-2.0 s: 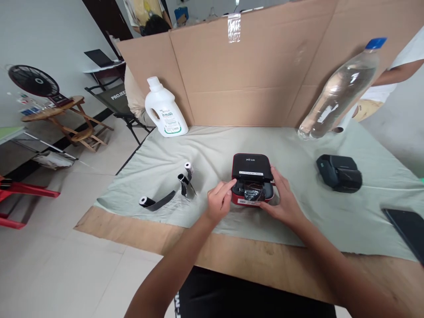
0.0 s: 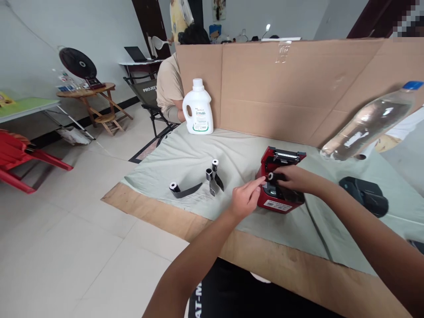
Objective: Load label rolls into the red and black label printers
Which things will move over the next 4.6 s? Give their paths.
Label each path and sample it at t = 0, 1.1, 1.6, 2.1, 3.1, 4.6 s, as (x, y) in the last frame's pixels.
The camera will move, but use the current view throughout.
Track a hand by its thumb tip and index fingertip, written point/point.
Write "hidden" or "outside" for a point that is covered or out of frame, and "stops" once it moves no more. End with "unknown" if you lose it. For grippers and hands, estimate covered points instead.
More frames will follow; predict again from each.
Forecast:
red and black label printer: (280, 187) (277, 179) (277, 179) (277, 179) (284, 183) (288, 181)
black label roll with white core: (215, 165) (215, 165) (215, 164) (245, 153) (276, 175) hidden
black label roll with white core: (276, 177) (185, 155) (189, 161) stops
right hand: (278, 181)/(274, 180) (181, 156)/(184, 151) (205, 161)/(211, 159) (247, 149)/(246, 148) (280, 175)/(275, 171) (295, 182)/(294, 169)

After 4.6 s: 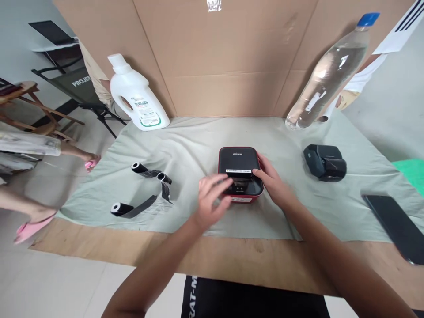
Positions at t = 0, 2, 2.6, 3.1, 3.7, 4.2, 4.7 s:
red and black label printer: (239, 174) (153, 136) (150, 138) (154, 140) stops
small black label printer: (325, 163) (325, 163) (325, 163) (325, 163) (318, 160) (237, 169) (237, 175)
left hand: (230, 194)/(234, 182) (133, 132)/(138, 124) (134, 138)/(138, 130) (136, 137)/(138, 130) (172, 207)/(177, 195) (222, 177)/(229, 159) (219, 179)/(228, 166)
right hand: (253, 169)/(253, 152) (152, 148)/(162, 120) (151, 150)/(159, 127) (158, 150)/(162, 129) (306, 164)/(329, 144) (227, 177)/(240, 154) (243, 169)/(245, 152)

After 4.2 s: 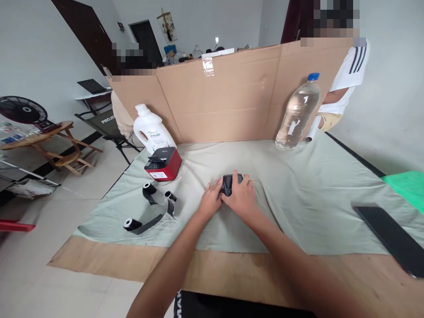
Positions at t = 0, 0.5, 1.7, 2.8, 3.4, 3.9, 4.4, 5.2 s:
small black label printer: (233, 185) (232, 188) (230, 185) (222, 179) (220, 188) (223, 187) (232, 189) (234, 185)
black label roll with white core: (131, 225) (131, 225) (131, 225) (131, 225) (131, 225) (132, 219) (217, 176) (235, 181)
black label roll with white core: hidden hidden hidden (145, 175) (130, 204) stops
left hand: (220, 193)/(226, 176) (217, 195)/(225, 183) (225, 190)/(225, 181) (226, 191)/(223, 181) (223, 189)/(223, 181) (224, 188)/(223, 182) (218, 189)/(218, 179) (229, 199)/(234, 197)
right hand: (224, 192)/(235, 172) (237, 184)/(239, 170) (237, 174)/(233, 178) (132, 175)/(134, 171) (112, 210)/(120, 204) (136, 219)/(134, 214) (219, 176)/(225, 173) (238, 179)/(230, 178)

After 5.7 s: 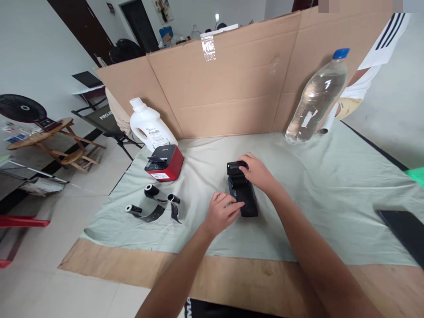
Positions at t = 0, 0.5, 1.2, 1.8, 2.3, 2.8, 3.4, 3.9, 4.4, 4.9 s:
red and black label printer: (165, 163) (165, 163) (165, 163) (165, 163) (165, 163) (165, 162) (238, 184) (242, 194) (244, 196) (242, 199)
small black label printer: (242, 189) (241, 197) (245, 199) (370, 198) hidden hidden (347, 194) stops
left hand: (238, 205)/(243, 204) (240, 212)/(244, 214) (240, 215)/(246, 214) (254, 231)/(258, 209) (178, 210)/(185, 205) (150, 162)/(154, 162) (219, 197)/(221, 186) (226, 206)/(223, 193) (227, 208)/(224, 194) (224, 213)/(227, 206)
right hand: (243, 167)/(237, 164) (246, 184)/(243, 183) (230, 196)/(241, 172) (332, 179)/(349, 163) unknown

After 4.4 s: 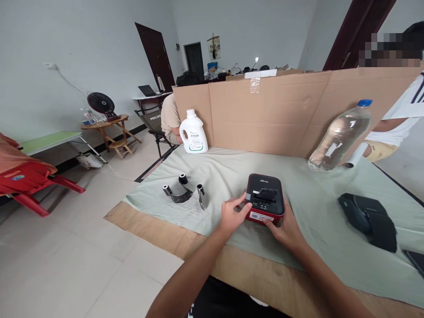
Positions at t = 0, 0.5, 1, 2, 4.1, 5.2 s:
black label roll with white core: hidden hidden hidden (261, 191) (198, 172) (198, 172)
black label roll with white core: (168, 190) (168, 190) (168, 190) (168, 190) (242, 185) (266, 196)
left hand: (249, 203)/(247, 193) (247, 205)/(250, 202) (242, 203)/(251, 201) (252, 215)/(262, 202) (232, 196)/(234, 186) (253, 212)/(260, 210)
right hand: (263, 216)/(278, 192) (267, 216)/(280, 192) (268, 216)/(283, 191) (262, 195)/(263, 196) (248, 188)/(251, 183) (270, 185)/(271, 182)

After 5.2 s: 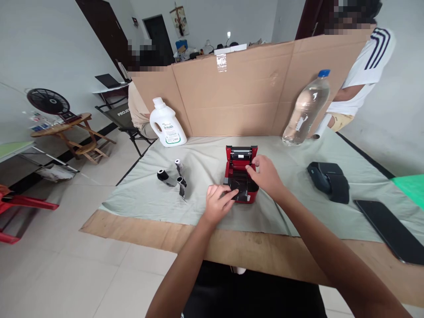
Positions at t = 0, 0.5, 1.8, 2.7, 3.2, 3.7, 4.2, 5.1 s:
red and black label printer: (241, 178) (241, 178) (240, 178) (242, 178) (214, 159) (168, 139) (169, 147) (169, 147)
small black label printer: (328, 181) (328, 181) (328, 181) (328, 181) (328, 181) (328, 181) (328, 181) (237, 174)
left hand: (231, 193)/(238, 189) (232, 186)/(238, 183) (231, 205)/(239, 200) (227, 177)/(227, 171) (202, 160)/(205, 150) (163, 138)/(165, 137) (145, 145)/(143, 141) (223, 175)/(230, 164)
right hand: (246, 165)/(247, 162) (254, 158)/(254, 155) (254, 169)/(252, 159) (254, 181)/(255, 167) (219, 164)/(224, 147) unknown

